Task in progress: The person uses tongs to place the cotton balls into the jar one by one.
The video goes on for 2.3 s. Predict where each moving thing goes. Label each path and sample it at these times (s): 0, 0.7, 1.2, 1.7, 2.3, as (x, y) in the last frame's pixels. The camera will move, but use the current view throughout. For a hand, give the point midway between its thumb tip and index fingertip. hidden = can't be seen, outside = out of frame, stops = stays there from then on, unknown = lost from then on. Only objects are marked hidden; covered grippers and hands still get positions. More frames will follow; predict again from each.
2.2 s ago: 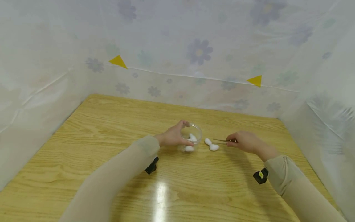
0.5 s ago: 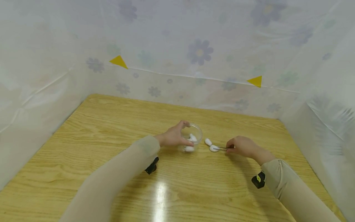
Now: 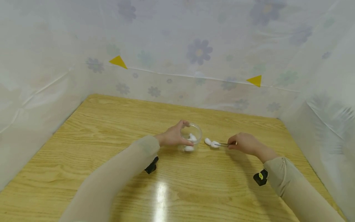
metal tongs: (224, 145) (225, 142) (223, 137) (222, 133) (220, 129)
white cotton ball: (215, 144) (217, 141) (215, 136) (213, 132) (210, 128)
right hand: (230, 149) (232, 146) (230, 141) (229, 138) (227, 134)

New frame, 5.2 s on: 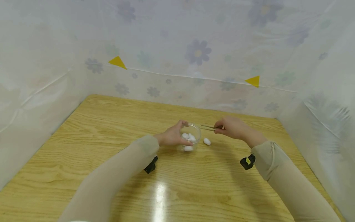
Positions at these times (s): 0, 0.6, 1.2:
metal tongs: (209, 128) (214, 135) (215, 140)
right hand: (216, 133) (220, 140) (221, 145)

